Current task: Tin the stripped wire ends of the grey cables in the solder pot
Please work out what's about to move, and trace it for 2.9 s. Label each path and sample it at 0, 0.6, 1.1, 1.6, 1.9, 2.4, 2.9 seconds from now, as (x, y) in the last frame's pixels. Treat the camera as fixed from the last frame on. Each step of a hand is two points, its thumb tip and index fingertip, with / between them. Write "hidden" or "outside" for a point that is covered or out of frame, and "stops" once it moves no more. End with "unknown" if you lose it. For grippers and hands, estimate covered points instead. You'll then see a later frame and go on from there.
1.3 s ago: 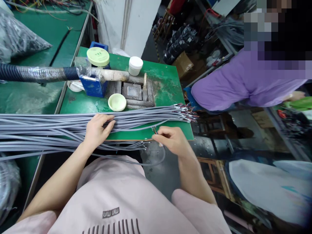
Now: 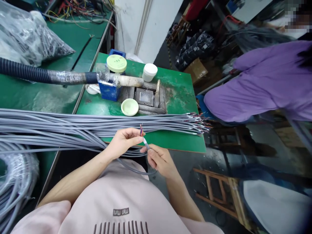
grey cable with stripped wire ends: (146, 173) (143, 171) (142, 169) (142, 169) (142, 167) (142, 155) (150, 142)
left hand: (145, 139)/(143, 136) (138, 135)/(135, 138) (131, 140)/(131, 144) (127, 145)/(130, 145) (131, 139)/(130, 142) (139, 131)/(137, 133) (120, 128)/(121, 121)
right hand: (148, 148)/(141, 152) (146, 150)/(139, 154) (142, 154)/(137, 160) (141, 155)/(137, 161) (142, 154)/(136, 152) (143, 133)/(140, 135) (130, 106)/(134, 111)

